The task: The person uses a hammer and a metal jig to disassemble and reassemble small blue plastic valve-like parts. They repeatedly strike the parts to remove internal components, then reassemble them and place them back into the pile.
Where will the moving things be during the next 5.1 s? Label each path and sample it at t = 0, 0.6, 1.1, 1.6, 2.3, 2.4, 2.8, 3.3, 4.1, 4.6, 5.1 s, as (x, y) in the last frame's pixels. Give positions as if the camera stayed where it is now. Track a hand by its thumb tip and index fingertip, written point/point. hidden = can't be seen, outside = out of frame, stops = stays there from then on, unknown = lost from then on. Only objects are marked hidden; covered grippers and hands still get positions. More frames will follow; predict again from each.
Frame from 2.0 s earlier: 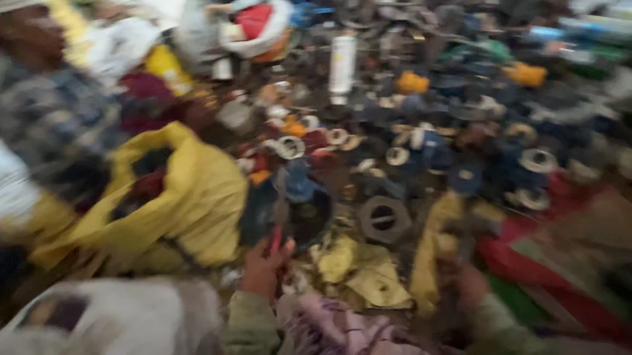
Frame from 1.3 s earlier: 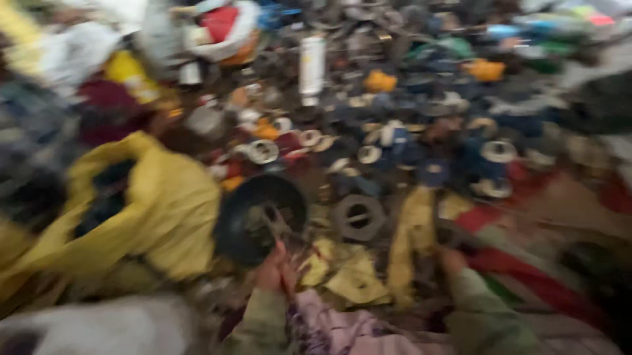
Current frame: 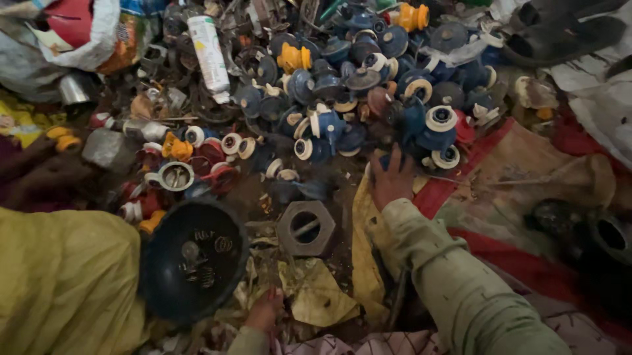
blue plastic valve with white collar: (386, 163) (334, 276) (292, 240) (319, 241) (316, 250) (314, 249) stops
heavy steel hammer: (375, 294) (375, 294) (375, 294) (384, 267) (405, 249) (400, 245) (395, 240) (283, 279) (311, 259) (373, 241) (347, 288)
left hand: (281, 289)/(280, 292) (312, 297)/(318, 265) (298, 265)/(289, 246) (315, 263)/(302, 238) (326, 268)/(309, 251) (325, 268)/(312, 254) (325, 268)/(317, 269) (330, 265)/(321, 273) (324, 267)/(315, 261) (327, 269)/(317, 274) (322, 270)/(313, 276)
right hand: (371, 185)/(375, 157) (333, 313)/(320, 244) (355, 250)/(353, 221) (393, 255)/(398, 237) (393, 258)/(404, 254) (398, 244)/(398, 251) (401, 242)/(400, 246) (327, 295)/(341, 270) (334, 287)/(347, 289) (386, 270)/(396, 268) (374, 313)/(382, 308)

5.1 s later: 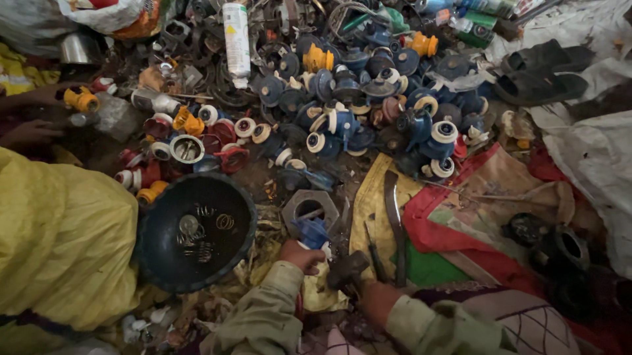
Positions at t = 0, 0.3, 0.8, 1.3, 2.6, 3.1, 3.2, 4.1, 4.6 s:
blue plastic valve with white collar: (312, 234) (312, 234) (314, 235) (311, 234) (347, 229) (348, 230) (349, 230) (342, 226) (355, 228)
thin dark metal pick: (375, 255) (375, 255) (378, 254) (378, 251) (349, 207) hidden hidden hidden hidden
left hand: (323, 254)/(313, 260) (324, 255)/(313, 259) (325, 256)/(314, 261) (324, 255)/(313, 259) (323, 224)/(311, 241) (324, 230)/(332, 248) (324, 232)/(331, 249) (328, 231)/(318, 242) (338, 235)/(335, 231)
right hand: (365, 299)/(372, 295) (372, 243)/(373, 233) (377, 235)/(376, 228) (360, 227)/(361, 217) (358, 217)/(356, 215) (351, 226)/(354, 208) (351, 228)/(355, 207) (345, 220)/(347, 207) (361, 219)/(357, 210)

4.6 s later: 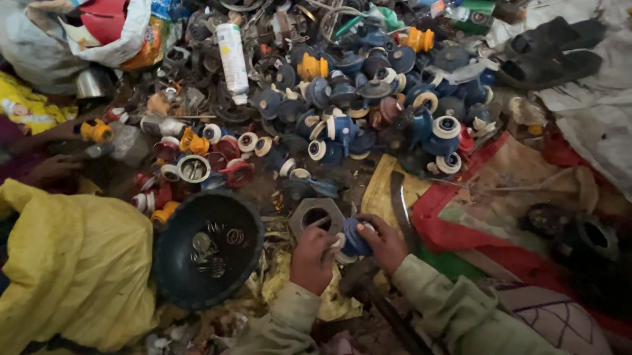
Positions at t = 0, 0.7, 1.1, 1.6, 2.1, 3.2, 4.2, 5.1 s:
blue plastic valve with white collar: (354, 239) (352, 239) (353, 236) (352, 240) (349, 242) (351, 240) (354, 237) (342, 255)
left hand: (336, 247)/(332, 243) (342, 245)/(327, 254) (324, 235)/(334, 262) (338, 259)/(333, 253) (333, 246)/(327, 259) (329, 242)/(334, 260) (337, 245)/(329, 243) (353, 275)/(337, 246)
right hand: (359, 228)/(355, 220) (357, 231)/(354, 222) (357, 231)/(359, 212) (357, 231)/(357, 219) (357, 229)/(355, 222) (355, 232)/(355, 217) (367, 220)/(356, 219) (355, 229)/(350, 244)

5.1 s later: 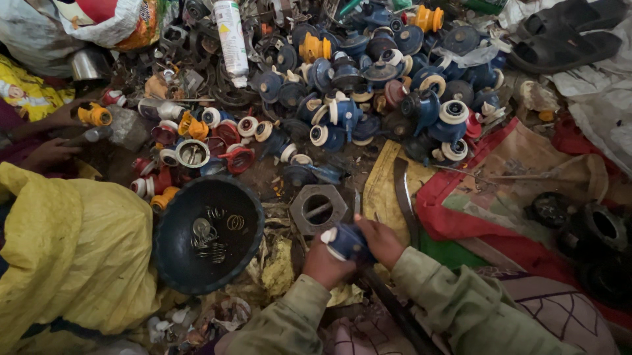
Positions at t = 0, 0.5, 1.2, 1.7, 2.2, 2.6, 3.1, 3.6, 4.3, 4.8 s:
blue plastic valve with white collar: (345, 244) (273, 218) (308, 230) (310, 230) (311, 231) (310, 229) (306, 232) (314, 227) stops
heavy steel hammer: (363, 273) (363, 273) (356, 267) (349, 265) (328, 240) (335, 236) (315, 235) (362, 230) (322, 236) (362, 222)
thin dark metal pick: (357, 209) (382, 239) (370, 240) stops
left hand: (356, 264)/(339, 234) (301, 236)/(287, 218) (317, 242)/(309, 236) (320, 243)/(310, 243) (322, 246)/(312, 243) (322, 247)/(311, 227) (313, 225)/(306, 221) (324, 246)/(301, 225) (323, 238)/(303, 222) (320, 240)/(299, 223)
right hand: (359, 217)/(353, 232) (371, 200)/(365, 198) (364, 287)/(373, 291) (360, 282)/(359, 280) (337, 266)/(343, 252) (344, 260)/(359, 257) (331, 262)/(346, 258) (345, 255)/(351, 249) (332, 258)/(344, 252) (356, 250)/(365, 243)

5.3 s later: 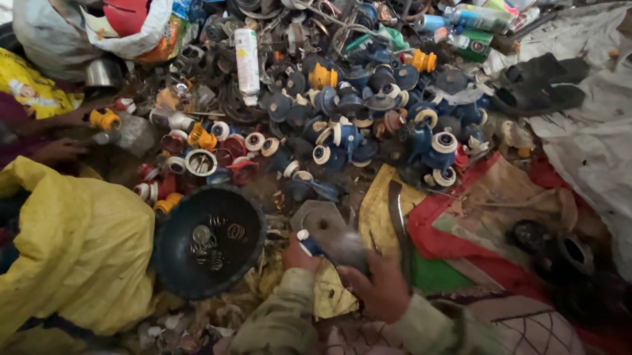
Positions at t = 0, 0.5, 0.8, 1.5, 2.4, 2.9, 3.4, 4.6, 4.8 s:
heavy steel hammer: (342, 247) (332, 235) (392, 240) (361, 236) (337, 230) (369, 213) (340, 230) (362, 229) (416, 254)
left hand: (322, 254)/(300, 235) (327, 259)/(300, 237) (324, 255)/(302, 237) (319, 255)/(301, 236) (321, 260)/(304, 237) (319, 252)/(307, 241) (324, 260)/(297, 235) (332, 267)/(321, 268) (333, 266)/(321, 263)
right hand: (346, 273)/(353, 266) (337, 264)/(345, 270) (360, 259)/(360, 248) (352, 250)/(355, 236) (341, 259)/(351, 272) (371, 242)/(378, 255) (349, 259)/(359, 268) (368, 260)/(368, 263) (366, 252)/(370, 242)

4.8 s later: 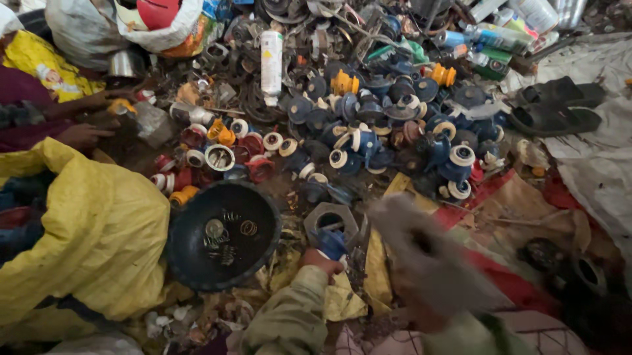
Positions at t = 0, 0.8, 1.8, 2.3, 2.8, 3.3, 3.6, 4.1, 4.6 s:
blue plastic valve with white collar: (332, 244) (323, 243) (319, 245) (315, 258) (321, 244) (318, 235) (318, 243) (315, 248) (321, 248)
heavy steel hammer: (430, 256) (344, 239) (371, 211) (344, 242) (387, 222) (383, 221) (381, 223) (352, 246) (379, 227)
left hand: (341, 267)/(328, 263) (330, 264)/(323, 265) (330, 267)/(322, 268) (331, 267)/(316, 262) (337, 258)/(310, 239) (327, 259)/(304, 240) (329, 257)/(301, 245) (333, 265)/(317, 262) (333, 267)/(316, 258)
right hand: (381, 252)/(384, 242) (353, 256)/(360, 258) (379, 251)/(380, 267) (353, 266)/(362, 266) (392, 249)/(391, 265) (388, 249)/(389, 268) (386, 250)/(388, 269) (367, 270)/(370, 266) (382, 257)/(384, 269)

